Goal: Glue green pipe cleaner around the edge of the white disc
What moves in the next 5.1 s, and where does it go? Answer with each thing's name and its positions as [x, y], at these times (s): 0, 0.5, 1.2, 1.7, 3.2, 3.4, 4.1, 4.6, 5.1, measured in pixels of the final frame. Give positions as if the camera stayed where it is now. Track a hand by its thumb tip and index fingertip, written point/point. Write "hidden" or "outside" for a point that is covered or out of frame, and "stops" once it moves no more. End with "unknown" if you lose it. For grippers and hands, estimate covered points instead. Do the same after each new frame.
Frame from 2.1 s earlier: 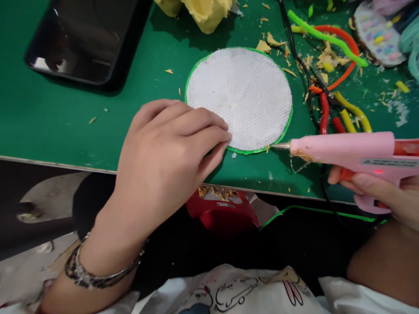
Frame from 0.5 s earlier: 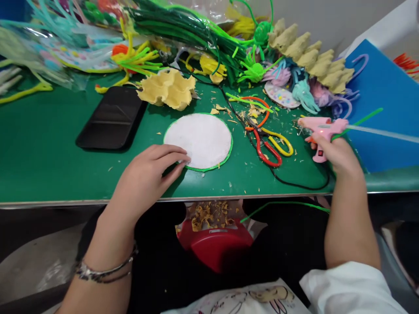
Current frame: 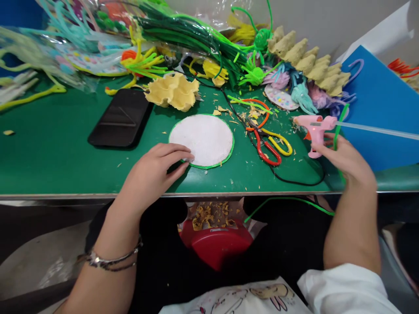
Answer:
white disc with green rim: [202, 140] [202, 140] [201, 146] [210, 131] [193, 124] [187, 120] [191, 124] [195, 135] [195, 146]
green pipe cleaner: [311, 203] [333, 219] [280, 173] [280, 173] [275, 189] [257, 231] [251, 208] [255, 203] [267, 191]
left hand: [191, 162]/[197, 158] [181, 124]/[183, 110] [195, 134]/[187, 126] [201, 119]/[184, 113] [182, 114]/[167, 110] [174, 110]/[161, 107] [180, 114]/[167, 111] [189, 123]/[173, 118] [242, 191]/[241, 194]
right hand: [312, 144]/[318, 138] [306, 199]/[308, 198] [265, 140]/[268, 152] [256, 160]/[257, 159] [253, 181]/[258, 186] [257, 216]/[252, 229] [247, 209]/[251, 212] [248, 208]/[247, 210] [253, 200]/[246, 196]

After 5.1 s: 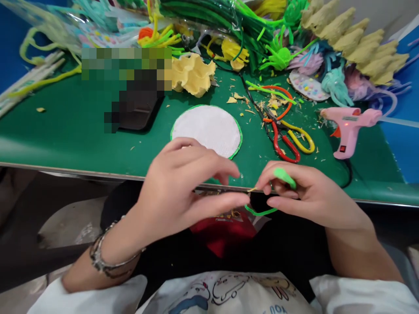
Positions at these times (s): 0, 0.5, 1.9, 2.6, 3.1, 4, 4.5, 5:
green pipe cleaner: [280, 192] [279, 187] [302, 181] [289, 177] [285, 178] [285, 177] [286, 178] hidden
left hand: [252, 190]/[251, 193] [255, 189]/[241, 188] [222, 213]/[223, 218] [219, 209]/[215, 217] [218, 211]/[214, 220] unknown
right hand: [263, 200]/[255, 194] [262, 201]/[252, 193] [277, 155]/[273, 160] [271, 124]/[266, 139] [258, 126]/[253, 131] [260, 129]/[257, 136] [264, 132]/[262, 138] unknown

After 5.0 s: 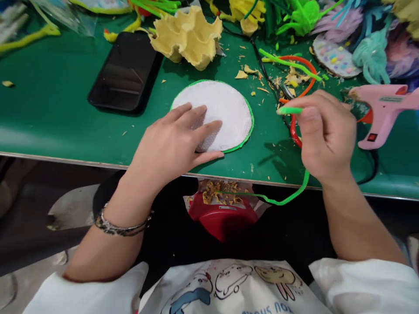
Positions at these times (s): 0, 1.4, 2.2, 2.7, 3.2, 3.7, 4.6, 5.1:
white disc with green rim: [212, 117] [212, 117] [212, 117] [212, 117] [212, 117] [212, 117] [220, 125] [231, 127]
green pipe cleaner: hidden [293, 161] [283, 148] [279, 148] [280, 149] [281, 153] [301, 140] [315, 135]
left hand: [220, 154]/[219, 126] [206, 159]/[213, 139] [205, 158]/[213, 139] [205, 159]/[213, 140] [207, 160]/[211, 140] [207, 159]/[209, 136] [187, 158]/[202, 128] [178, 144]/[206, 126]

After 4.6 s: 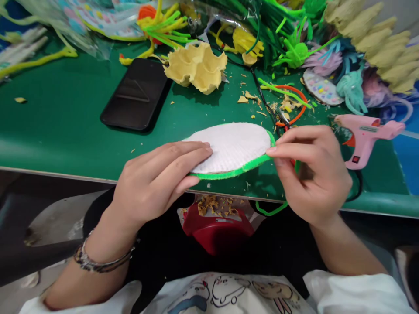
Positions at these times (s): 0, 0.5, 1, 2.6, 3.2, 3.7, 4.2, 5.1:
white disc with green rim: [227, 150] [238, 156] [253, 171] [246, 187] [245, 190] [246, 191] [245, 196] [236, 209]
green pipe cleaner: [297, 170] [308, 174] [313, 195] [298, 222] [295, 221] [293, 219] [289, 223] [312, 239]
right hand: [273, 157]/[263, 155] [289, 155]/[282, 153] [294, 171]/[281, 172] [296, 191]/[280, 201] [293, 192]/[279, 202] [294, 196]/[278, 209] [295, 199]/[278, 212] [291, 227]/[271, 239]

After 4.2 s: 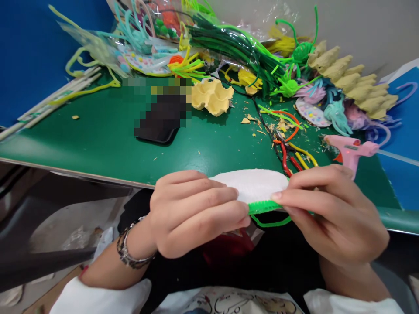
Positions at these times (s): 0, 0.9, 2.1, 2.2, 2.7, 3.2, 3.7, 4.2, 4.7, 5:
white disc with green rim: [247, 191] [241, 203] [238, 186] [234, 182] [224, 160] stops
green pipe cleaner: [278, 208] [297, 225] [273, 211] [263, 208] [273, 209] [273, 207] [274, 209] [269, 200] stops
left hand: [247, 219]/[243, 211] [240, 227]/[240, 237] [241, 211]/[235, 217] [239, 206]/[234, 213] [224, 185]/[225, 192] [226, 187]/[223, 192] [221, 185]/[225, 181] [219, 187]/[225, 172] stops
right hand: [284, 194]/[271, 202] [284, 220]/[268, 230] unknown

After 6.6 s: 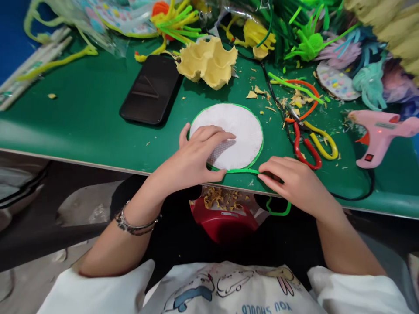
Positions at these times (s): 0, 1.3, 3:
pink hot glue gun: [381, 133] [388, 147] [315, 172]
left hand: [220, 168]/[233, 141] [233, 163]/[235, 137] [232, 160]/[236, 138]
right hand: [259, 175]/[260, 176] [338, 156]/[369, 164] [287, 172]/[306, 169]

